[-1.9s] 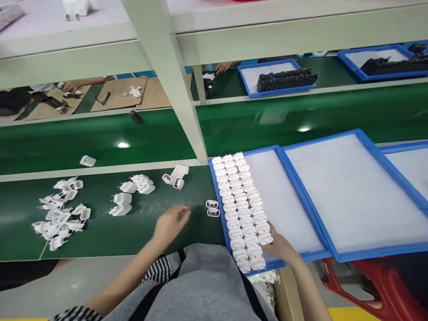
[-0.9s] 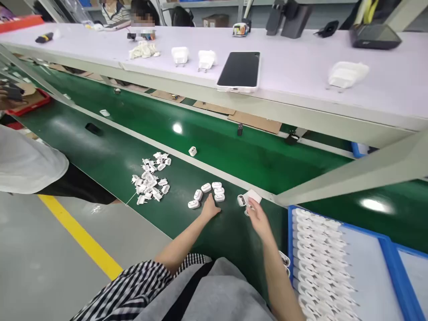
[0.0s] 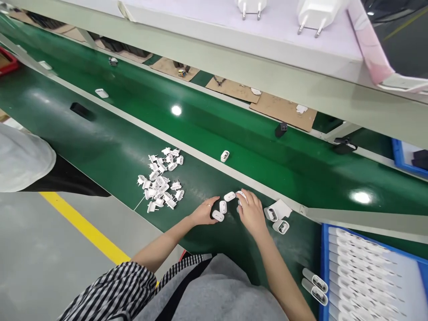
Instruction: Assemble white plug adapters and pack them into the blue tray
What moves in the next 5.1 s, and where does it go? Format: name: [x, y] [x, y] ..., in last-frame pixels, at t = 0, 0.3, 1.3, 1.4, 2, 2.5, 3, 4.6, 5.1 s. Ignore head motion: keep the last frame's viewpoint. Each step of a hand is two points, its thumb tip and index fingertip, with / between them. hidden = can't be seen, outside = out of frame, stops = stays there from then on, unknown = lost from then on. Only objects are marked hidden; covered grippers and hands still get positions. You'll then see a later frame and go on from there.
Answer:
row of white plug adapters: [227, 203] [226, 205] [243, 217] [243, 217] [263, 227] outside [426, 294] [397, 289] [381, 267]
left hand: [217, 221]/[220, 199] [217, 219]/[224, 202] [245, 245]/[234, 213] [246, 243]/[234, 209] [268, 251]/[260, 217] outside outside outside [307, 211]/[297, 207]
right hand: [239, 207]/[233, 196] [231, 199]/[227, 198] [256, 215]/[250, 206] [259, 203]/[253, 195] [285, 198]/[272, 199] unknown

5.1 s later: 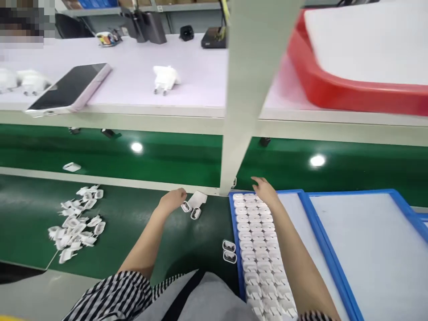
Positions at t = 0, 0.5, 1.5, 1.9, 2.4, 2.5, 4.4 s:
white adapter housing: [185, 207] [185, 207] [185, 207] [185, 207] [175, 232] [175, 233] [166, 256]
white adapter housing: [195, 213] [194, 213] [174, 240] [174, 240] [174, 240] [174, 240] hidden
white two-pin plug cap: hidden hidden hidden [125, 225] [172, 227] [175, 227] [156, 261]
left hand: [181, 193]/[182, 192] [189, 224]/[194, 205] [83, 245]/[80, 235] [120, 232]/[124, 228] [156, 240]/[171, 227] [159, 239]/[173, 230] [145, 272]/[150, 260]
right hand: [257, 185]/[251, 178] [240, 177]/[244, 176] [182, 244]/[185, 232] [161, 235]/[166, 229] [168, 228]/[174, 224] [169, 229]/[175, 225] unknown

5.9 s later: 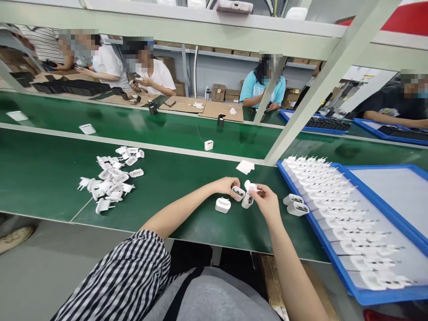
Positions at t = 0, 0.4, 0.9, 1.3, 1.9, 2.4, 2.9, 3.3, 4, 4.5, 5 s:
white adapter housing: [209, 145] [209, 145] [209, 145] [209, 145] [209, 145] [209, 145] [232, 167] [236, 176] [239, 178] stops
white two-pin plug cap: [251, 186] [236, 187] stops
white two-pin plug cap: hidden hidden hidden hidden hidden hidden hidden [178, 158] [244, 166] [240, 172] [240, 175]
left hand: [237, 200]/[239, 189] [233, 194]/[235, 184] [232, 194]/[231, 190] [235, 194]/[231, 189] [231, 196]/[226, 188] [211, 191]/[210, 177] [120, 179]/[119, 174] [175, 159]/[173, 155] [236, 178]/[236, 168] [238, 179]/[238, 170] [238, 182]/[236, 178]
right hand: [249, 189]/[250, 186] [237, 190]/[234, 187] [239, 190]/[236, 189] [239, 189]/[236, 186] [239, 190]/[233, 189] [250, 152]/[244, 149] [237, 170]/[237, 168] [236, 165]/[232, 161] [243, 169]/[242, 167] [242, 175]/[235, 172] [241, 178]/[237, 178]

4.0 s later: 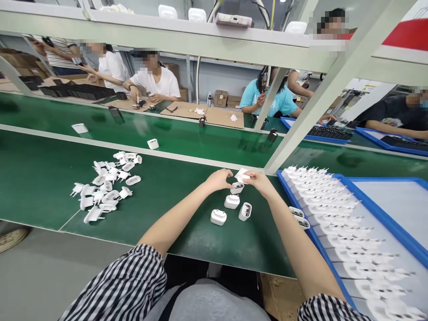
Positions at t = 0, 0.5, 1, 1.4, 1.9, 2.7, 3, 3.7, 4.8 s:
white adapter housing: [237, 188] [237, 187] [237, 190] [239, 189] [250, 196] stops
white adapter housing: [152, 144] [152, 144] [152, 144] [152, 144] [152, 144] [200, 150] [209, 184] [208, 193] [223, 190]
white two-pin plug cap: [242, 177] [238, 183] [239, 186] [240, 187] [251, 193] stops
white two-pin plug cap: hidden hidden hidden hidden hidden [261, 199] [226, 182] [211, 190] [223, 187]
left hand: [234, 189]/[234, 178] [236, 189]/[237, 180] [236, 193]/[234, 189] [234, 198]/[233, 193] [138, 173]/[138, 180] [202, 154]/[200, 149] [207, 187]/[210, 180] [211, 196]/[210, 190] [85, 218]/[92, 214]
right hand: [241, 180]/[240, 178] [241, 185]/[234, 182] [240, 188]/[235, 188] [239, 191]/[239, 192] unknown

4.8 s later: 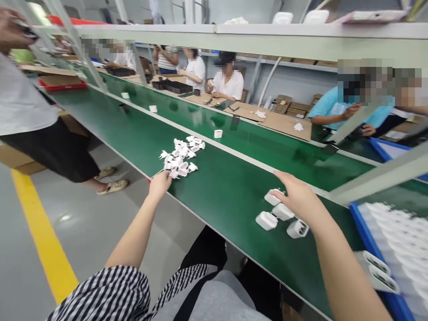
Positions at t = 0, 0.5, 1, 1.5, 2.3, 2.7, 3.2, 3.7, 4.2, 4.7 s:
white adapter housing: [266, 221] [266, 221] [266, 221] [266, 221] [266, 221] [267, 220] [283, 219] [270, 215] [276, 213] [280, 217]
white adapter housing: [283, 212] [283, 212] [283, 212] [283, 212] [283, 212] [283, 212] [286, 209] [270, 206] [275, 205] [278, 207]
white adapter housing: [298, 229] [298, 229] [297, 249] [301, 251] [304, 251] [306, 224] [298, 202] [287, 193] [279, 192] [280, 192]
white adapter housing: [309, 214] [309, 214] [309, 214] [309, 214] [309, 214] [309, 214] [303, 194] [288, 186] [281, 185] [280, 185]
white two-pin plug cap: [268, 217] [268, 217] [268, 217] [268, 217] [268, 217] [269, 217] [284, 217] [271, 213] [278, 210] [282, 215]
white two-pin plug cap: [284, 209] [284, 209] [284, 209] [284, 209] [284, 209] [284, 209] [288, 206] [271, 204] [276, 202] [279, 205]
white two-pin plug cap: [312, 211] [312, 211] [312, 211] [312, 211] [312, 211] [312, 211] [304, 193] [290, 184] [282, 182] [281, 182]
white two-pin plug cap: hidden [349, 288] [310, 253] [307, 251] [309, 247] [311, 221] [301, 199] [289, 190] [281, 189] [281, 190]
left hand: [171, 175]/[173, 174] [318, 257]/[319, 245] [302, 257]/[305, 241] [305, 255]/[308, 244] [293, 256]/[291, 247] [273, 228]/[272, 214] [286, 234]/[291, 213] [274, 227]/[269, 186] [280, 222]/[281, 193] [285, 228]/[283, 192]
right hand: [273, 192]/[272, 174] [342, 285]/[334, 270] [313, 255]/[308, 246] [308, 256]/[303, 241] [310, 254]/[303, 245] [310, 227]/[322, 214] [293, 208]/[300, 195] [286, 201]/[288, 183] [290, 185]/[284, 182] [295, 186]/[289, 185]

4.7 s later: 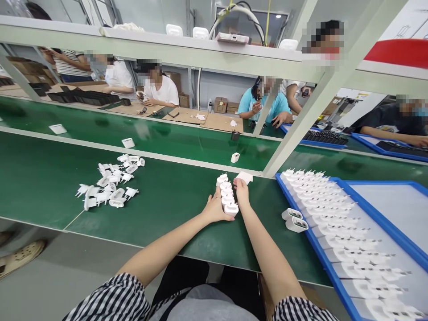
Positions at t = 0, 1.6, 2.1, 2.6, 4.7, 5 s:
white adapter housing: [235, 158] [235, 158] [235, 158] [235, 158] [214, 145] [214, 151]
white adapter housing: [128, 143] [128, 143] [128, 143] [128, 143] [209, 138] [209, 146]
left hand: [234, 219]/[227, 186] [407, 271]/[396, 239] unknown
right hand: [234, 178]/[231, 178] [368, 208]/[355, 209] [414, 269]/[388, 245] [408, 260]/[384, 247] unknown

